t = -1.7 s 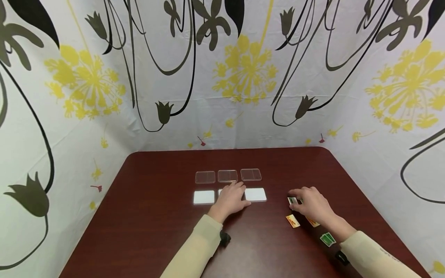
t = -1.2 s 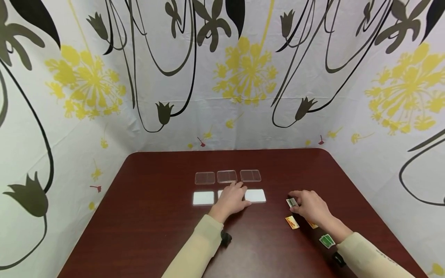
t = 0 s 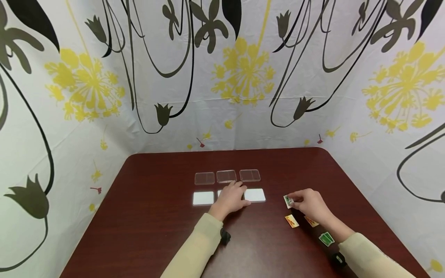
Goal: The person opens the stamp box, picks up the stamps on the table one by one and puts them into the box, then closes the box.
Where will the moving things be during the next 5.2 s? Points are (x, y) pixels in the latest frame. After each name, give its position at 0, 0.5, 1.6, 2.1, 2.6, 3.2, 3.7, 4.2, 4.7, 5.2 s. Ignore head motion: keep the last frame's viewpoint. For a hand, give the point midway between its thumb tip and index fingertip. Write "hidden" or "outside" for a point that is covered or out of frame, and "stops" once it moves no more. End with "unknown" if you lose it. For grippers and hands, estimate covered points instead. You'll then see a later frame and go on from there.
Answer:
white and green stamp: (289, 201) (288, 198) (273, 191) (263, 192) (261, 194) stops
right hand: (293, 201) (293, 199) (279, 191) (269, 191) (266, 193) (265, 193) (265, 194) (265, 191) (265, 189) (271, 189)

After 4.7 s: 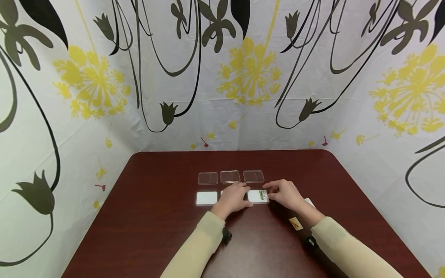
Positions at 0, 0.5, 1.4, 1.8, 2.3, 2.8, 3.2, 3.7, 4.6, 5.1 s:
white and green stamp: (309, 203) (309, 203) (309, 203) (309, 203) (309, 205) (308, 204) (308, 205) (307, 202) (298, 199) (289, 198)
right hand: (270, 191) (276, 191) (296, 193) (305, 198) (310, 203) (311, 205) (310, 206) (310, 200) (301, 197) (293, 196)

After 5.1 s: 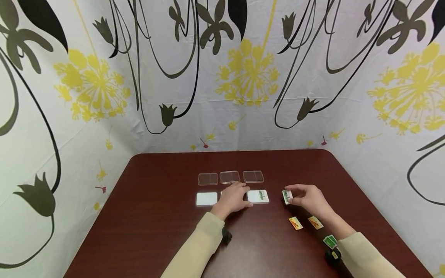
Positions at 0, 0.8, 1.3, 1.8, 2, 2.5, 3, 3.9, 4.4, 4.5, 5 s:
white and green stamp: (288, 197) (276, 196) (269, 194) (260, 193) (258, 194) (253, 196) stops
right hand: (292, 195) (280, 194) (272, 193) (265, 189) (262, 190) (257, 191) stops

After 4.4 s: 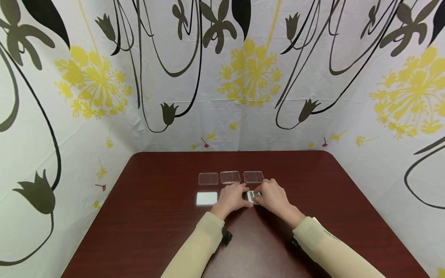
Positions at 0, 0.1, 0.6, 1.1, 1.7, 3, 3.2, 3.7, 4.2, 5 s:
orange and yellow stamp: (315, 225) (315, 225) (315, 225) (315, 225) (315, 225) (315, 225) (314, 223) (313, 223) (310, 217) (290, 203)
left hand: (256, 197) (256, 196) (256, 197) (253, 195) (241, 196) (233, 198) stops
right hand: (258, 196) (259, 197) (259, 194) (267, 194) (285, 199) (315, 222) (317, 223) (316, 226) (311, 215) (293, 202)

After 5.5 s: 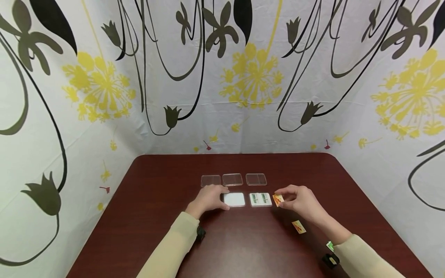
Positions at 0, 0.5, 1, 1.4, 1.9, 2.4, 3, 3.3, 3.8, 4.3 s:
orange and yellow stamp: (279, 200) (266, 197) (251, 196) (245, 195) (240, 196) (238, 198) stops
right hand: (281, 200) (269, 197) (255, 194) (248, 193) (243, 193) (241, 195) stops

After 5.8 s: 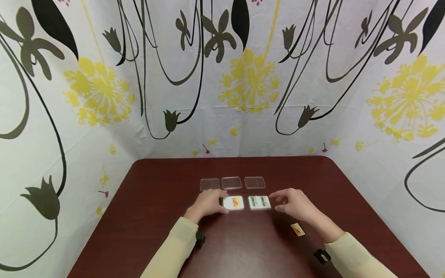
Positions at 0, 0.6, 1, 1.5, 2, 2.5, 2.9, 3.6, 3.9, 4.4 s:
orange and yellow stamp: (298, 229) (298, 229) (297, 229) (296, 229) (297, 229) (295, 229) (294, 224) (283, 214) (275, 209) (258, 201)
right hand: (277, 204) (290, 217) (294, 225) (296, 229) (299, 230) (296, 229) (296, 222) (286, 213) (278, 208) (261, 200)

